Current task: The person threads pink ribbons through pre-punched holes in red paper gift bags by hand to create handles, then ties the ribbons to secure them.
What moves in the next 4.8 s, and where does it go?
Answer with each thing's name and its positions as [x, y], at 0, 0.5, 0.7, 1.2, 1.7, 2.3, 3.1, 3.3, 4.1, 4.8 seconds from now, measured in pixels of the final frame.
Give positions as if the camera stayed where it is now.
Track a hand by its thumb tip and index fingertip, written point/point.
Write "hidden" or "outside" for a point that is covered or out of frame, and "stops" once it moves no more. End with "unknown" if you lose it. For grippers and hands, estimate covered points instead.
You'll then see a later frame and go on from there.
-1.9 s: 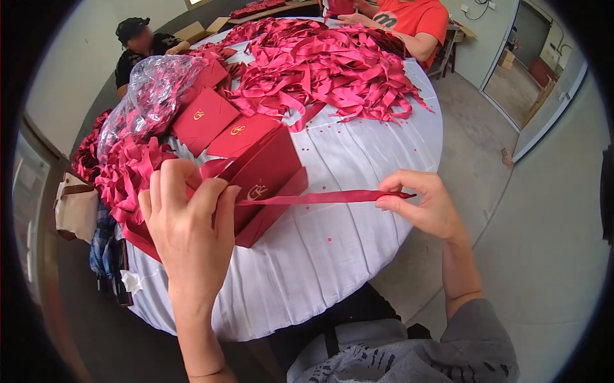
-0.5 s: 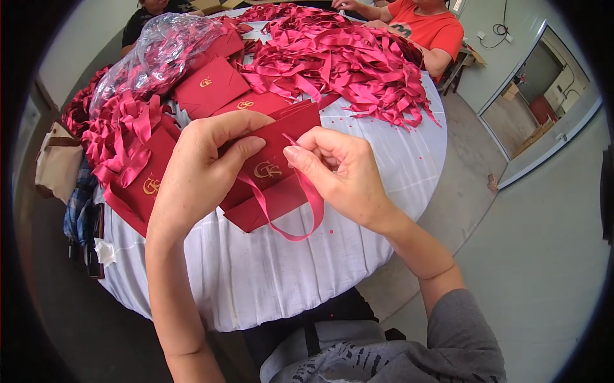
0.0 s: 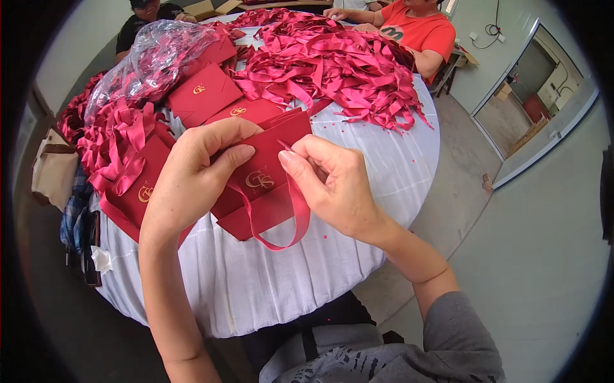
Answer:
pink satin ribbon: [286, 245] [281, 249] [278, 252] [281, 251] [286, 243] [288, 253] [287, 254] [278, 255] [357, 214] [352, 224]
left hand: [249, 150]/[257, 137] [249, 152]/[256, 139] [253, 156]/[259, 142] [256, 159]/[264, 140] [244, 152]/[254, 136] [252, 155]/[262, 139] [256, 159]/[267, 140] [256, 160]/[269, 138] [299, 189]/[300, 165] [303, 192]/[300, 193]
right hand: [285, 156]/[300, 171] [281, 160]/[291, 174] [285, 160]/[300, 174] [283, 160]/[301, 171] [289, 153]/[304, 170] [288, 159]/[309, 175] [290, 157]/[310, 174] [288, 158]/[308, 170] [339, 161]/[337, 136] [337, 162]/[343, 147]

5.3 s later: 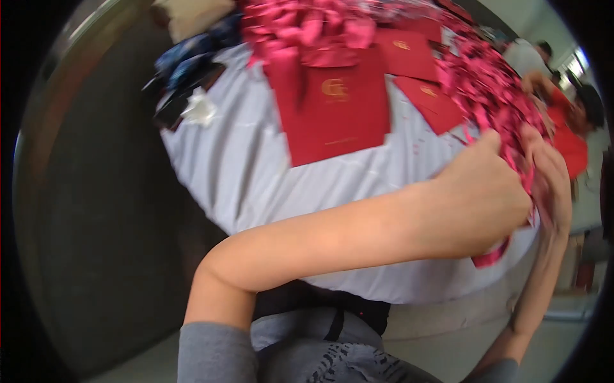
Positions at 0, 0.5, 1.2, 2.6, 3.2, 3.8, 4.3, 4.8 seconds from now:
red paper gift bag: hidden [497, 204] [496, 208] [454, 204] [427, 213] stops
pink satin ribbon: [490, 258] [501, 170] [524, 171] [471, 173] [442, 170] [430, 181] [427, 151] [427, 153]
left hand: [482, 218]/[479, 219] [484, 193]/[488, 187] [486, 204]/[490, 185] [477, 133]/[465, 140] [437, 132]/[428, 114] [444, 271]/[460, 217] [450, 274]/[463, 216] [449, 276]/[461, 217]
right hand: [538, 152]/[525, 137] [545, 111]/[536, 107] [522, 179]/[501, 182] [497, 152]/[491, 159] [464, 151]/[457, 160] [461, 153]/[471, 161] [421, 149]/[432, 158] [422, 146]/[434, 149]

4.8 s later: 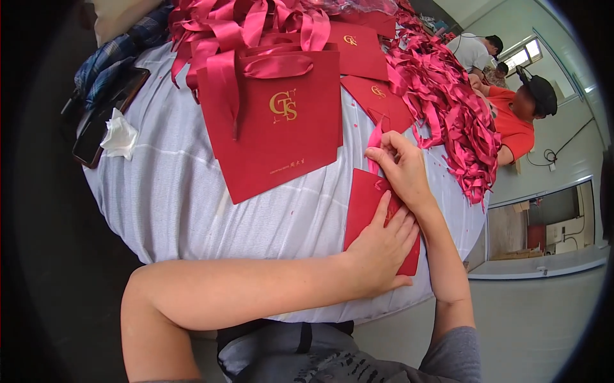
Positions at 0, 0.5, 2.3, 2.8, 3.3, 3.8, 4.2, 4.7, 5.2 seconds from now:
red paper gift bag: [376, 220] [386, 215] [426, 233] [409, 157] [365, 189] [364, 199] [368, 200] [372, 197] [375, 193]
pink satin ribbon: [375, 158] [399, 175] [443, 191] [430, 89] [344, 111] [347, 113] [351, 111] stops
pink satin ribbon: hidden hidden [432, 139] [432, 139] [424, 142] [403, 158] [392, 172] [404, 151] [393, 159]
left hand: [410, 279]/[415, 221] [414, 274]/[418, 224] [405, 209]/[432, 208] [379, 123]/[380, 118] [342, 140]/[339, 140] [346, 147]/[339, 144] [351, 146]/[342, 144] [352, 146]/[344, 142] [352, 143]/[347, 138]
right hand: [370, 151]/[383, 153] [454, 128]/[449, 130] [444, 222]/[458, 209] [471, 146]/[476, 133] [418, 167]/[418, 158] [434, 148]/[425, 153] [400, 143]/[412, 156] [425, 137]/[422, 139] [402, 140]/[407, 148]

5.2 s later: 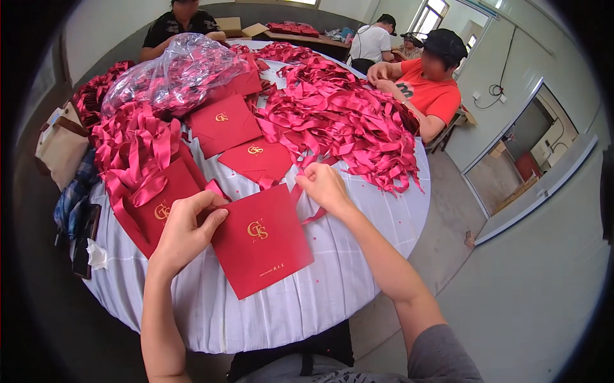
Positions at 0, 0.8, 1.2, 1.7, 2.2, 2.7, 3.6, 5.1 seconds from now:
red paper gift bag: [261, 240] [269, 229] [269, 232] [268, 233] [265, 241] [263, 244] [267, 234] [282, 226]
pink satin ribbon: [215, 189] [223, 183] [224, 184] [225, 185] [238, 190] [246, 195] [242, 191] [243, 200]
pink satin ribbon: [299, 196] [270, 204] [294, 221] [291, 228] [290, 235] [288, 235] [293, 251] [252, 234]
left hand: [223, 214]/[220, 211] [229, 216]/[237, 196] [236, 219]/[244, 200] [239, 219]/[245, 199] [246, 226]/[250, 208] [251, 231]/[258, 214] [249, 231]/[249, 209] [255, 240]/[250, 234]
right hand: [297, 177]/[308, 180] [270, 206]/[266, 212] [260, 216]/[265, 212] [262, 216]/[266, 216] [266, 223]/[277, 231] [264, 225]/[275, 229] [261, 204]/[277, 202] [197, 146]/[204, 152]

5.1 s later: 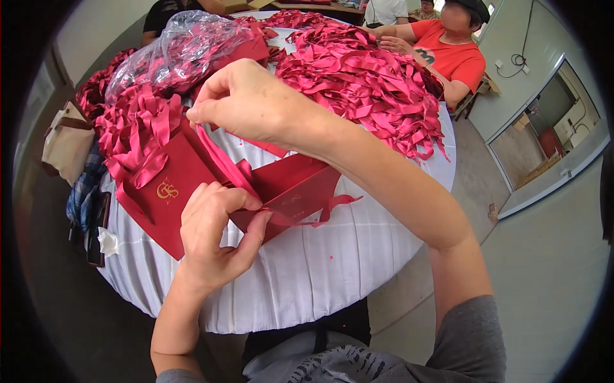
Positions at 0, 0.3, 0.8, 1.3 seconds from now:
red paper gift bag: [288, 196] [290, 193] [284, 197] [273, 196]
pink satin ribbon: [259, 206] [256, 202] [276, 207] [257, 176]
left hand: [259, 212]/[251, 206] [255, 211]/[248, 205] [248, 202]/[237, 195] [227, 172]/[219, 167]
right hand: [192, 116]/[201, 122] [196, 111]/[205, 118] [217, 83]/[227, 72] [280, 184]/[283, 183]

